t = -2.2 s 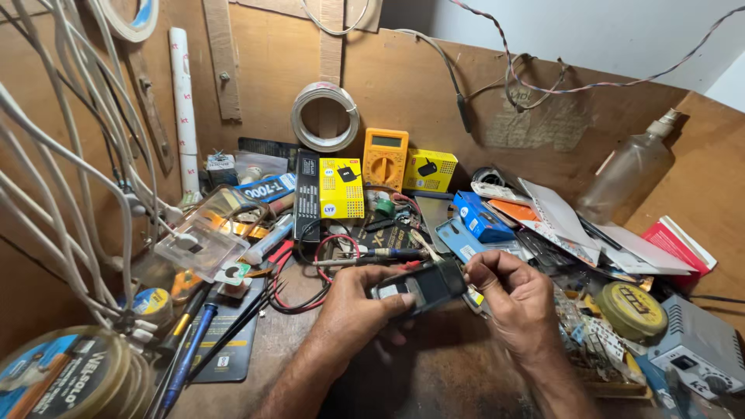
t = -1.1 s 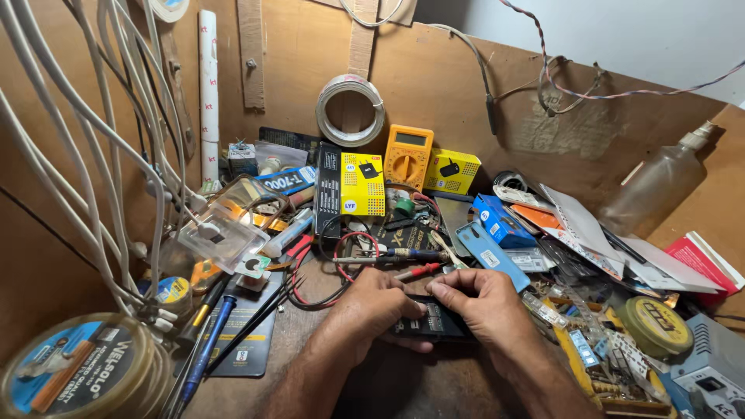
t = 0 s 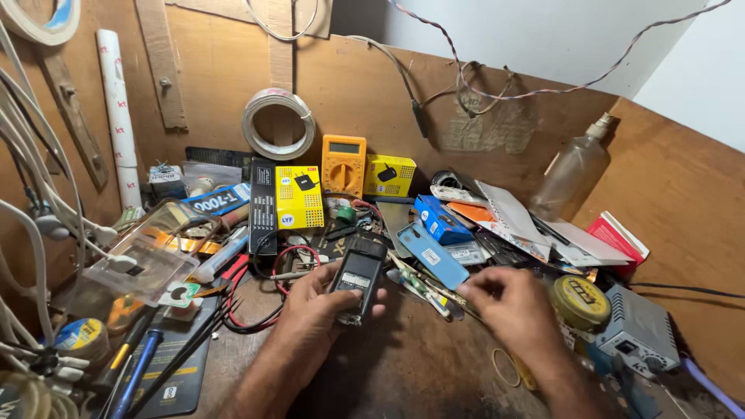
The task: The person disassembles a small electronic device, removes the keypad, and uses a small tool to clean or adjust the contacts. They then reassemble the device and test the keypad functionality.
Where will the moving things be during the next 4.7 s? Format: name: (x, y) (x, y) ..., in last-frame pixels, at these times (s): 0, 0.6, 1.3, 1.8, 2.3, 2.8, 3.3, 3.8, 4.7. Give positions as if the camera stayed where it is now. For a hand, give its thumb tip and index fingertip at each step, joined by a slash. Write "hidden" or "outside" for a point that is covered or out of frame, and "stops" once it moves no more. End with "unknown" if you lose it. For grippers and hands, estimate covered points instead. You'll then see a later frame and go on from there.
black keypad mobile phone: (357, 279) (332, 262) (319, 258) (313, 253) (325, 257) (332, 261) (339, 262) (338, 264) (358, 276)
light blue phone back cover: (432, 255) (432, 255) (434, 251) (364, 257) (368, 265) stops
small yellow screwdriver: hidden hidden hidden hidden (434, 270) (434, 270) (431, 277) (488, 250) (478, 275)
thin worn stick tool: (440, 289) (436, 287) (438, 316) stops
left hand: (357, 294)/(364, 265) (334, 275)/(337, 252) (320, 261)/(323, 242) (311, 250)/(316, 238) (320, 253)/(327, 241) (331, 254)/(338, 244) (339, 259)/(343, 248) (337, 257)/(344, 250) (363, 275)/(367, 258)
right hand: (464, 285)/(473, 284) (464, 286)/(467, 282) (445, 281)/(468, 251) (391, 272)/(412, 258) (440, 281)/(453, 278) (447, 275)/(451, 277) (437, 287)/(450, 278) (490, 243)/(489, 244) (468, 289)/(482, 286)

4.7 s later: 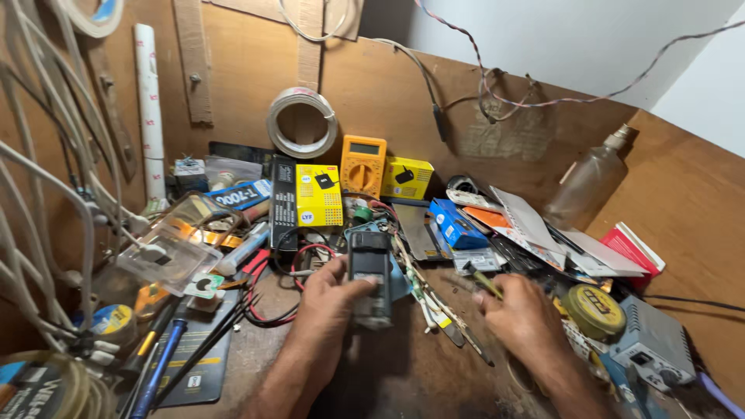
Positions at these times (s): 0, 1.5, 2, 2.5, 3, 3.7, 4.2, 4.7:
black keypad mobile phone: (369, 279) (395, 344) (388, 332) stops
small yellow screwdriver: (487, 283) (405, 263) (429, 223) (407, 251) (404, 259) (403, 262) (398, 255) (390, 253)
left hand: (375, 278)/(378, 262) (397, 297)/(403, 292) (386, 290)/(393, 286) (383, 289)/(390, 284) stops
right hand: (476, 296)/(489, 294) (381, 275)/(379, 274) (420, 232)/(415, 229) (412, 251)/(432, 219) (403, 263)/(428, 223) (399, 264)/(420, 233) (386, 262)/(395, 243) (375, 258)/(392, 238)

